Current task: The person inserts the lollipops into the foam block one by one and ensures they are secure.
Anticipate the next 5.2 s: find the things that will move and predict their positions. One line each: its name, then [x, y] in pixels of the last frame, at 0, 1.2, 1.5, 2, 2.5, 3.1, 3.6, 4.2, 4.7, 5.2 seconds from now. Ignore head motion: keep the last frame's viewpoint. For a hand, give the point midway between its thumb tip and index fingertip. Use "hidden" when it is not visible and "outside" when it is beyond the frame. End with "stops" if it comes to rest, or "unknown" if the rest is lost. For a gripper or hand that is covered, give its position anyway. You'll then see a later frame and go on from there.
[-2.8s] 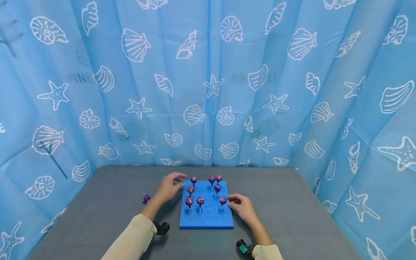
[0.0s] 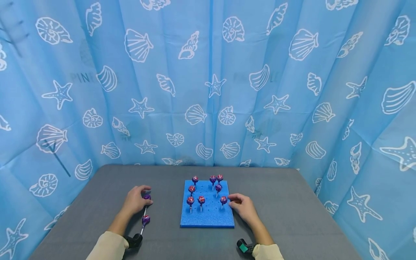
purple wrapped lollipop: [147, 198] [155, 187] [160, 183] [170, 175] [181, 168] [191, 170] [196, 171] [199, 176] stops
left hand: [155, 196] [161, 186] [165, 182] [177, 174] [188, 166] [196, 168] [201, 170] [205, 176] stops

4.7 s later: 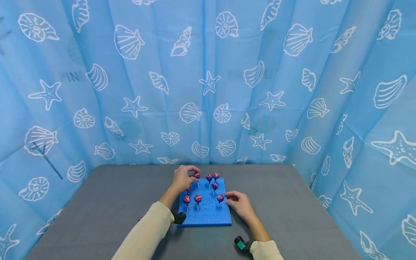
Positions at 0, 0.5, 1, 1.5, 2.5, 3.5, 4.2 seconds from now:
left hand: [203, 175] [203, 176] [203, 177] [203, 175] [190, 179] [165, 199] [153, 210]

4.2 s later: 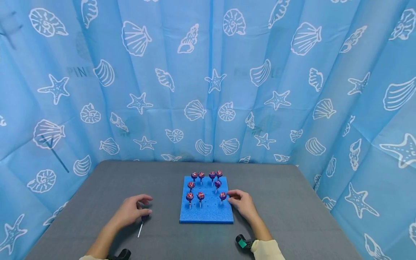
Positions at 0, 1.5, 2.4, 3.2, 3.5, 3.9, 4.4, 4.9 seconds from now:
purple wrapped lollipop: [144, 217] [149, 209] [167, 185] [183, 172] [187, 171] [194, 172] [202, 177] [204, 180]
left hand: [157, 206] [159, 205] [173, 183] [189, 171] [193, 170] [200, 171] [209, 177] [211, 180]

